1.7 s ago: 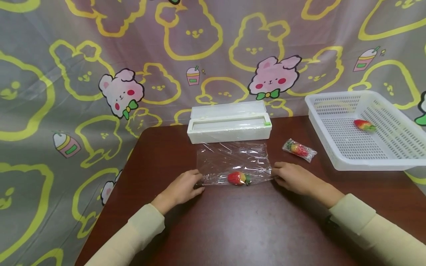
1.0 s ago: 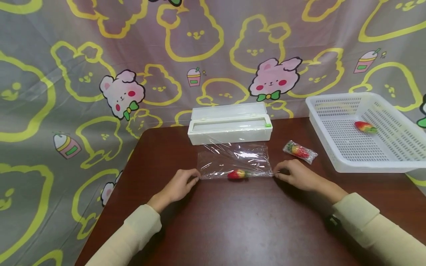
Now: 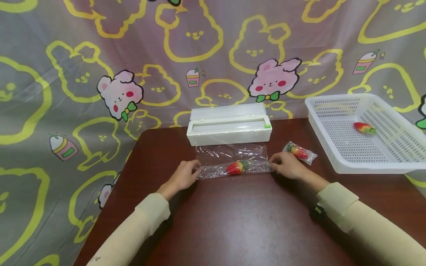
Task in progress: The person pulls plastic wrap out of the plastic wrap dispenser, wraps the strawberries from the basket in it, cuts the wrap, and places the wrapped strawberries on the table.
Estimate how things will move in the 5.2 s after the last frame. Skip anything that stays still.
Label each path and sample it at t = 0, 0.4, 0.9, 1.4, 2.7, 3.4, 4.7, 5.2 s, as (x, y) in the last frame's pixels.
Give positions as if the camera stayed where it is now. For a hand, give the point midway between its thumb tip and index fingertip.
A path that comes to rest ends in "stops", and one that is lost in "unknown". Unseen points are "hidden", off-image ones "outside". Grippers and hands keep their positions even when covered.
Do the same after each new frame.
red strawberry with green top: (237, 168) (236, 167) (235, 167) (235, 167) (236, 167) (236, 158) (233, 156) (232, 155)
clear plastic wrap sheet: (233, 163) (231, 160) (232, 161) (232, 161) (231, 161) (233, 156) stops
left hand: (201, 168) (216, 168) (207, 171) (213, 173) (200, 172) (199, 160) (217, 157) (207, 158)
right hand: (270, 165) (257, 157) (266, 168) (260, 167) (265, 168) (265, 155) (249, 159) (256, 155)

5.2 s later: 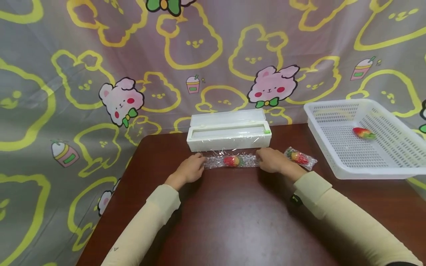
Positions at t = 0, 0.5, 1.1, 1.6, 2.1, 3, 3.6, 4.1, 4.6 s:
clear plastic wrap sheet: (231, 160) (234, 159) (238, 156) (240, 150) (240, 150) (240, 150) (240, 150) (240, 150) (237, 150)
green slide cutter of the dispenser: (267, 132) (267, 132) (267, 132) (267, 132) (237, 134) (191, 138) stops
left hand: (207, 164) (203, 167) (200, 158) (260, 133) (266, 131) (192, 137) (193, 140) (193, 140) (206, 166)
right hand: (256, 161) (264, 153) (262, 129) (262, 131) (268, 134) (262, 130) (263, 130) (263, 129) (263, 159)

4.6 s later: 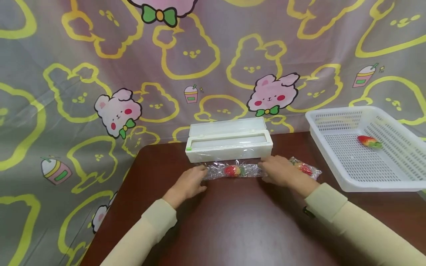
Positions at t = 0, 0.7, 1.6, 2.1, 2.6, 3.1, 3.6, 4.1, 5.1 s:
red strawberry with green top: (234, 171) (235, 185) (240, 205) (238, 199) (237, 199) (238, 198) (238, 196) (237, 188) (239, 186)
clear plastic wrap sheet: (234, 169) (230, 188) (236, 218) (237, 213) (233, 213) (233, 213) (234, 210) (236, 201) (236, 197)
left hand: (205, 178) (199, 193) (196, 207) (197, 202) (217, 202) (201, 211) (201, 204) (202, 189) (202, 192)
right hand: (264, 171) (271, 189) (279, 205) (275, 193) (256, 198) (271, 205) (271, 199) (270, 186) (269, 191)

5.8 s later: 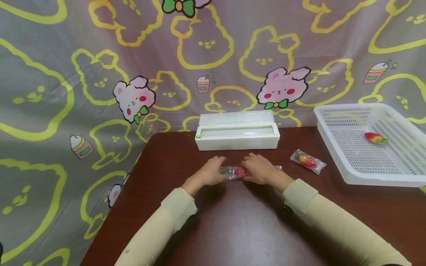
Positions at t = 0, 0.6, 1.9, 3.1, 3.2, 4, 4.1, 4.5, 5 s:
clear plastic wrap sheet: (234, 172) (238, 172) (241, 172) (238, 170) (238, 170) (239, 171) (239, 171) (240, 174) (243, 176)
left hand: (225, 167) (239, 170) (242, 172) (241, 171) (241, 171) (243, 171) (243, 170) (244, 176) (246, 178)

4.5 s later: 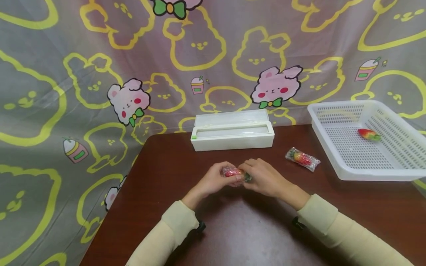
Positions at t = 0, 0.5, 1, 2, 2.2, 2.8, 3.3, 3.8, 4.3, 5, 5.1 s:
red strawberry with green top: (236, 174) (238, 176) (239, 177) (275, 168) (292, 168) (297, 166) (293, 166) hidden hidden hidden hidden
clear plastic wrap sheet: (236, 174) (238, 176) (239, 177) (275, 168) (292, 168) (296, 166) (293, 166) hidden hidden hidden hidden
green slide cutter of the dispenser: (194, 137) (194, 137) (194, 137) (194, 137) (205, 136) (239, 133) (267, 131) hidden hidden hidden hidden
left hand: (239, 175) (241, 177) (242, 181) (207, 151) (197, 142) (218, 141) (262, 139) (218, 137) (210, 137) (206, 133) (204, 133)
right hand: (240, 178) (242, 178) (241, 181) (281, 171) (298, 174) (301, 168) (287, 157) (259, 143) (262, 142) (261, 128) (261, 127)

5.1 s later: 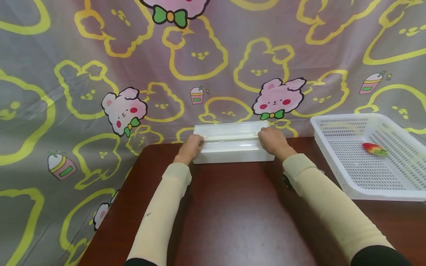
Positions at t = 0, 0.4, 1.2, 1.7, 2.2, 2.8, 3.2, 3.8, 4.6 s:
clear plastic wrap sheet: hidden (230, 136) (231, 136) (231, 136) (230, 135) (229, 121) (231, 132) (232, 197) (234, 196)
left hand: (203, 144) (200, 139) (204, 144) (204, 141) (201, 134) (185, 116) (174, 134) (191, 229) (205, 242)
right hand: (263, 140) (264, 136) (261, 133) (261, 133) (263, 127) (276, 107) (289, 124) (276, 228) (272, 238)

